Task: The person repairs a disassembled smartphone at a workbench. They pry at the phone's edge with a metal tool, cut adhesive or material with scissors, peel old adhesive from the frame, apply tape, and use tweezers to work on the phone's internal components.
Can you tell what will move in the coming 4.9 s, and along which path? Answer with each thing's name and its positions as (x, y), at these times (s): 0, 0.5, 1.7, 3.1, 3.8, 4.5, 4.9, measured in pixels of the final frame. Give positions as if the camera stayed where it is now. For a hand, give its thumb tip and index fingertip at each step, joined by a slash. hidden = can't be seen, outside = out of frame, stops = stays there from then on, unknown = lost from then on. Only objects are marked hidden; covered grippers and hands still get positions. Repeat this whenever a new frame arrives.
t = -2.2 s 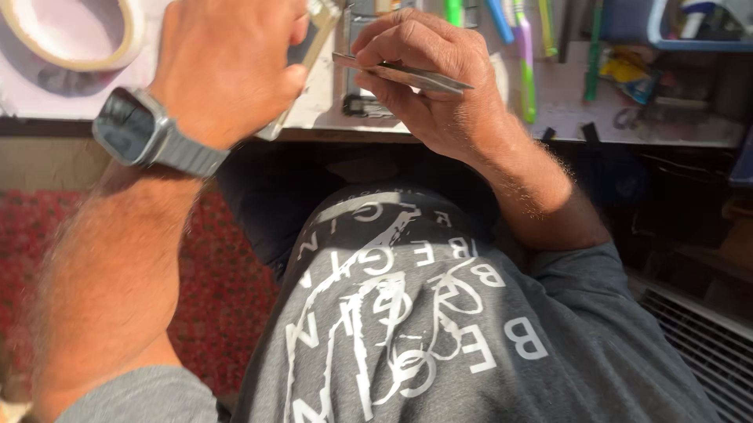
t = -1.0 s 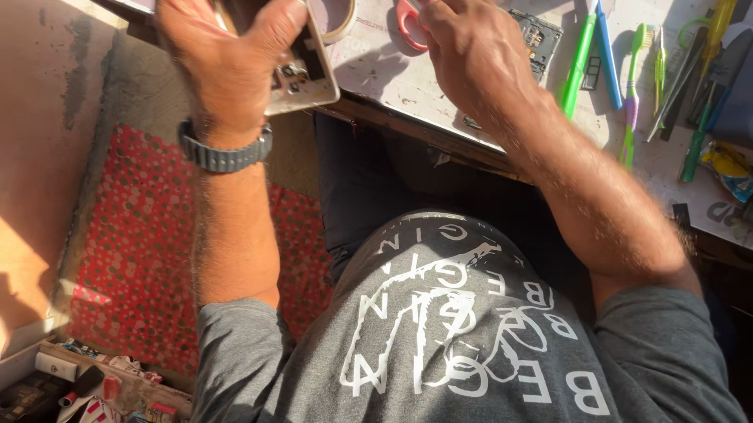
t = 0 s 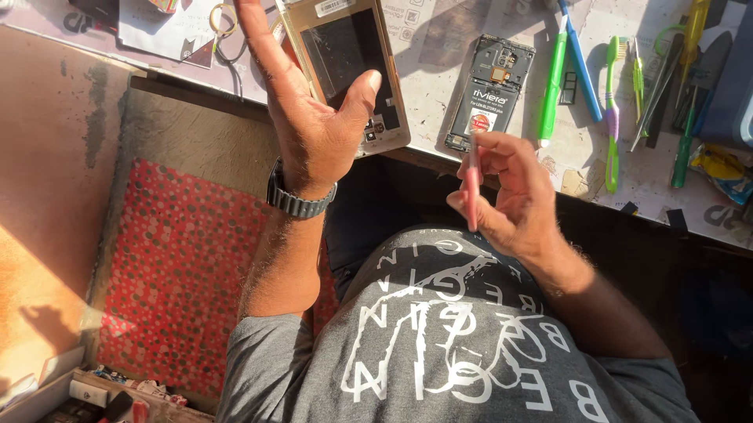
gold phone back cover: (347, 65) (365, 76) (374, 90) (389, 104) (342, 77) (364, 89) (363, 93)
pink-handled scissors: (473, 170) (439, 141) (444, 141) (451, 150) (476, 145) (437, 73) (434, 64)
left hand: (370, 80)/(251, 4) (368, 104)/(282, 55) (374, 112)/(294, 70) (387, 125)/(315, 79) (343, 95)/(280, 18) (364, 100)/(334, 13) (345, 101)/(357, 33)
right hand: (453, 197)/(478, 140) (434, 185)/(464, 149) (441, 185)/(463, 156) (443, 189)/(463, 165) (470, 169)/(484, 163) (446, 63)/(445, 84) (614, 117)/(619, 115)

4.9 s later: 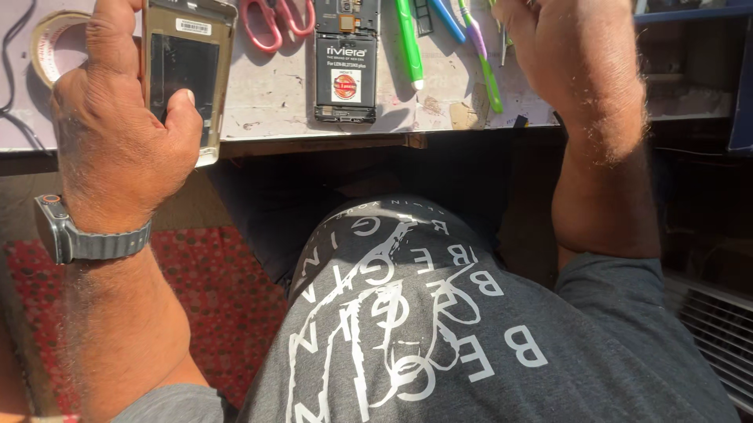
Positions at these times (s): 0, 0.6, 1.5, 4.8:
gold phone back cover: (188, 76) (216, 30) (212, 20) outside
left hand: (174, 94)/outside (179, 58)/outside (186, 52)/outside (196, 23)/(190, 6)
right hand: (503, 12)/(507, 9) (447, 18)/outside outside (311, 43)/(288, 22)

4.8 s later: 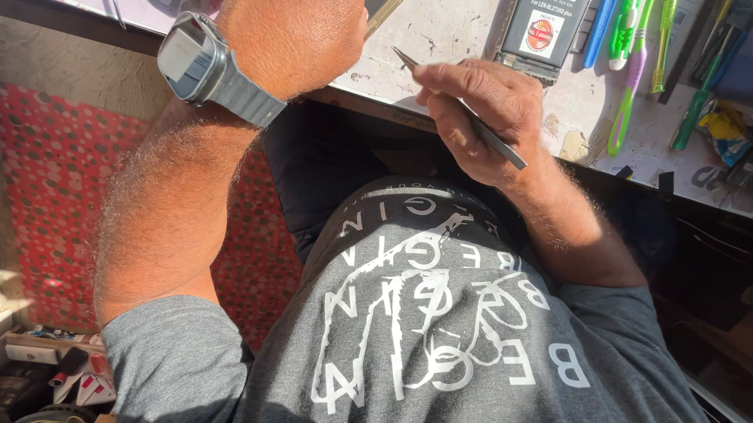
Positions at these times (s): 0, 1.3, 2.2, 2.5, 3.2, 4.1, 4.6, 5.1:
gold phone back cover: (379, 12) outside outside outside outside outside outside outside
metal tweezers: (465, 112) (448, 11) (444, 15) (448, 1) outside outside outside (447, 66)
left hand: (330, 29)/(333, 14) (343, 17)/outside (342, 19)/outside (342, 15)/outside (347, 3)/outside (342, 3)/outside outside (339, 17)/outside
right hand: (432, 94)/(422, 73) (411, 26)/(439, 21) (406, 30)/(430, 25) (413, 22)/(438, 13) (414, 17)/(442, 8) (416, 0)/outside outside (395, 47)/(416, 43)

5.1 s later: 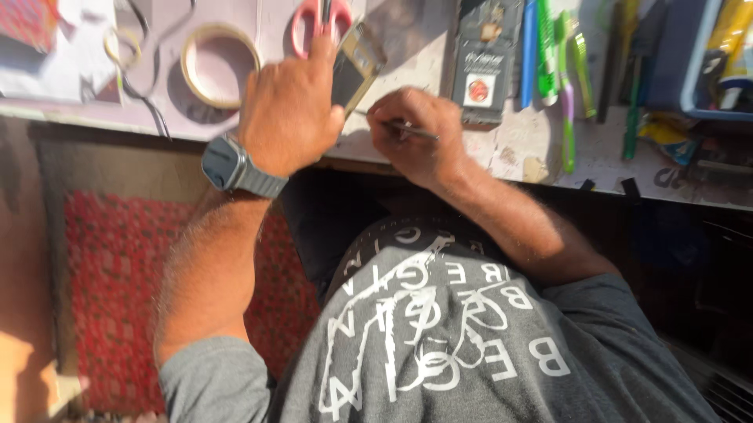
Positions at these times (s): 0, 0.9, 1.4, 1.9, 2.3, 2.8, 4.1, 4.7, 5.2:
gold phone back cover: (351, 73) (377, 146) (410, 180) (431, 169) (443, 132) (414, 138) (426, 182) (417, 195) (410, 196)
metal tweezers: (406, 128) hidden hidden hidden hidden (459, 145) stops
left hand: (332, 102)/(320, 47) (345, 124)/(345, 100) (377, 156)/(395, 115) (384, 150)/(409, 105) (332, 105)/(364, 80) (358, 115)/(370, 91) (376, 128)/(366, 115) (377, 136)/(362, 134) (368, 146)/(356, 110)
right hand: (373, 117)/(386, 114) (416, 53)/(417, 48) (445, 121)/(446, 123) (460, 133)/(466, 128) (477, 127)/(490, 129) (439, 202)/(500, 151) (465, 155)/(450, 141) (460, 163)/(445, 159) (454, 173)/(444, 169)

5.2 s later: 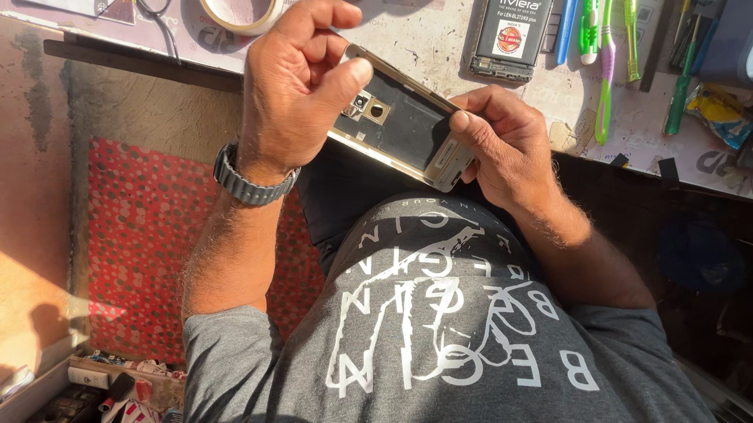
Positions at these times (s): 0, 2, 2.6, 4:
gold phone back cover: (402, 120) (399, 80) stops
roll of tape: (241, 9) hidden (372, 70) (410, 75)
left hand: (364, 64)/(356, 23) (280, 4)/(274, 3) (375, 104)/(364, 113) (388, 117)/(381, 112)
right hand: (460, 119)/(450, 117) (441, 110)/(460, 85) (399, 109)/(407, 68) (412, 115)/(413, 91)

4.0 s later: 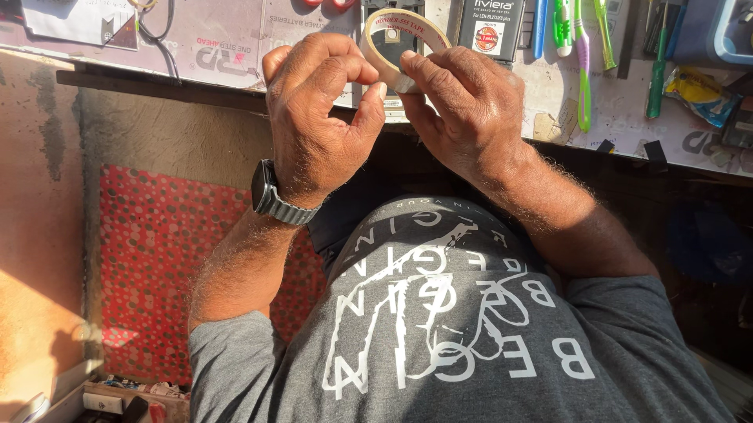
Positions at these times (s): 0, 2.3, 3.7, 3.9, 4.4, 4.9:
pink-handled scissors: (327, 4) hidden (342, 33) (338, 32) outside hidden
roll of tape: (404, 47) outside outside outside outside outside
left hand: (380, 88)/(371, 81) outside outside outside outside outside

